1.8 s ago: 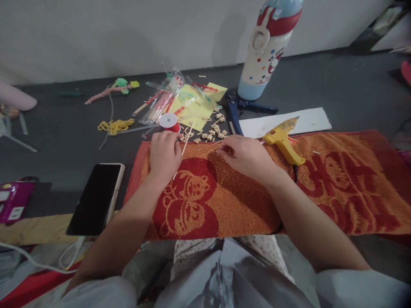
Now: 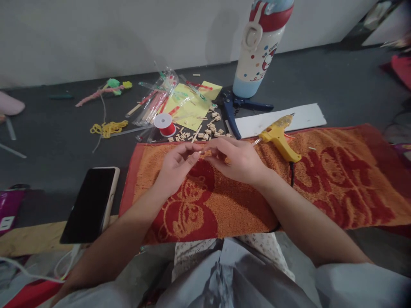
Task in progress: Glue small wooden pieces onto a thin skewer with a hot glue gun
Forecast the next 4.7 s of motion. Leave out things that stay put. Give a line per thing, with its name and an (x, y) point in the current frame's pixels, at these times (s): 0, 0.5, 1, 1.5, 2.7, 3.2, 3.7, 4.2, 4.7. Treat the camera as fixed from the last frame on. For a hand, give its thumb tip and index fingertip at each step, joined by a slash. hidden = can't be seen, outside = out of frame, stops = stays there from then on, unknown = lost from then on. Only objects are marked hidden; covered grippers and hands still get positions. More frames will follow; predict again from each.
yellow hot glue gun: (277, 135) (277, 135) (277, 135) (277, 135) (321, 111) (260, 112) (247, 124) (244, 128) (236, 139)
small wooden piece: (200, 152) (203, 155) (204, 155) (201, 154) (202, 154) (197, 152) (191, 147) (191, 143) (186, 143)
left hand: (203, 152)/(201, 150) (204, 155)/(204, 159) (207, 158)/(204, 159) (205, 153)/(201, 156) (206, 154)/(201, 156) (196, 149)/(192, 152) (191, 148)/(190, 143) (192, 147)/(190, 140) (186, 139)/(186, 143)
right hand: (210, 155)/(204, 151) (207, 159)/(202, 155) (209, 158)/(204, 156) (227, 144)/(226, 146) (318, 120)/(300, 128) (259, 121)/(248, 132) (248, 133)/(238, 141) (246, 138)/(234, 147) (237, 151)/(238, 164)

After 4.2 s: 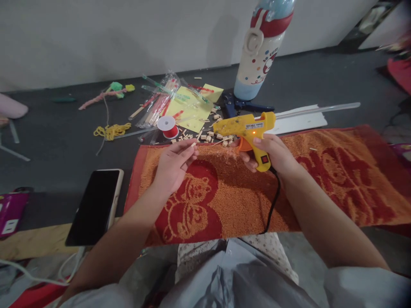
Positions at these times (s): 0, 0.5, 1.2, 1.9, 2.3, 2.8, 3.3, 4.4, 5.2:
yellow hot glue gun: (249, 129) (241, 141) (241, 139) (242, 138) (242, 138) (242, 139) (242, 138) (237, 138) (235, 140)
left hand: (197, 148)/(195, 141) (191, 141)/(191, 144) (190, 143)/(192, 139) (192, 144)/(194, 139) (193, 146)/(192, 141) (190, 147)/(184, 148) (192, 144)/(188, 136) (194, 147)/(189, 141) (194, 151)/(187, 144)
right hand: (251, 139)/(238, 148) (242, 152)/(242, 165) (242, 150)/(240, 161) (244, 150)/(242, 161) (244, 150)/(240, 160) (244, 149)/(242, 161) (245, 149)/(241, 160) (244, 149)/(236, 157) (240, 150)/(235, 162)

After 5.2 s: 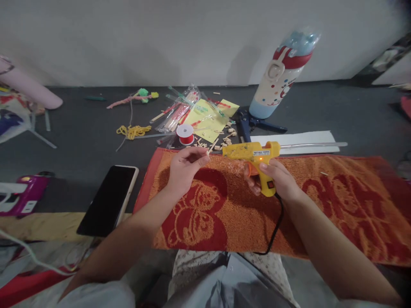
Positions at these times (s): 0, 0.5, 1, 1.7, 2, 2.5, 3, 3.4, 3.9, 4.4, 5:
yellow hot glue gun: (256, 155) (255, 155) (256, 155) (255, 155) (256, 155) (255, 155) (255, 154) (257, 154) (257, 155) (257, 155) (302, 147)
right hand: (257, 164)/(249, 175) (257, 165)/(249, 175) (256, 165)/(250, 176) (255, 165)/(249, 177) (256, 165)/(250, 177) (256, 165)/(249, 177) (257, 165)/(251, 178) (259, 165)/(251, 176) (258, 166)/(251, 178) (257, 167)/(251, 178) (289, 160)/(298, 167)

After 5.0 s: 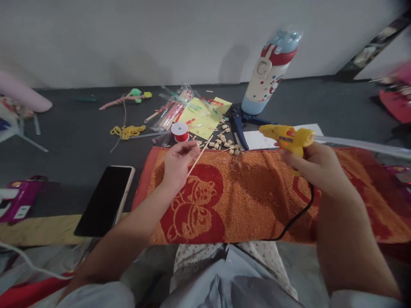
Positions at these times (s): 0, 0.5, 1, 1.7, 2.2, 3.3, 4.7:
yellow hot glue gun: (290, 139) (277, 142) (273, 143) hidden hidden (275, 147) (275, 147)
small wooden piece: (198, 145) (198, 144) (199, 146) (212, 158) stops
left hand: (203, 148)/(196, 143) (203, 148)/(196, 142) (204, 149)/(198, 144) (215, 162)/(213, 158) (214, 161)/(212, 157) (214, 159)/(211, 154) (213, 160)/(214, 157)
right hand: (279, 152)/(287, 159) (276, 152)/(287, 148) (268, 148)/(271, 148) (224, 121)/(223, 123) (220, 120)/(220, 122) (218, 159)/(217, 148) (214, 158)/(216, 160)

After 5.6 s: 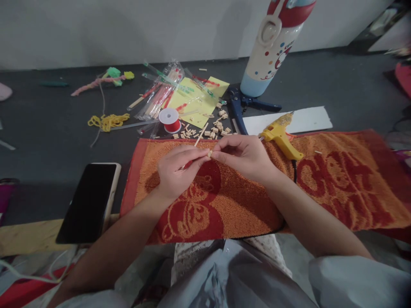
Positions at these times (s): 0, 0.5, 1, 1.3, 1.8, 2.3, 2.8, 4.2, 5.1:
left hand: (210, 157)/(213, 154) (210, 156)/(212, 153) (207, 156)/(208, 152) (204, 155)/(205, 152) (205, 154)/(205, 149) (209, 159)/(212, 154) (210, 158)/(212, 154) (211, 151)/(210, 153) (210, 155)/(205, 153)
right hand: (209, 154)/(212, 157) (210, 155)/(213, 157) (207, 165)/(201, 155) (206, 171)/(211, 173) (210, 157)/(214, 161) (209, 157)/(215, 156) (208, 156)/(214, 158) (217, 151)/(212, 152) (219, 153)/(214, 154)

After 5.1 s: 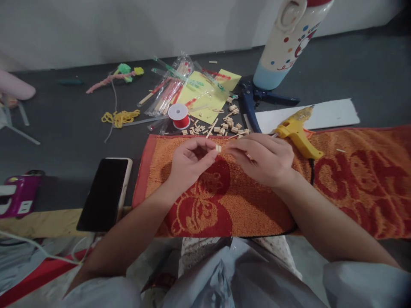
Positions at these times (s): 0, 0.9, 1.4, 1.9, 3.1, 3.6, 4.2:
small wooden piece: (218, 149) (225, 159) (224, 158) hidden (212, 142) (224, 154) (224, 155)
small wooden piece: (220, 148) (226, 159) (225, 158) hidden (213, 143) (226, 154) (225, 155)
left hand: (221, 151)/(215, 149) (225, 160)/(224, 160) (225, 160)/(222, 159) (201, 132)/(200, 139) (212, 142)/(212, 147) (228, 154)/(220, 155) (227, 155)/(220, 155)
right hand: (230, 150)/(225, 151) (229, 151)/(223, 156) (231, 155)/(228, 157) (256, 126)/(250, 133) (229, 144)/(231, 147) (229, 152)/(229, 157) (229, 151)/(227, 156)

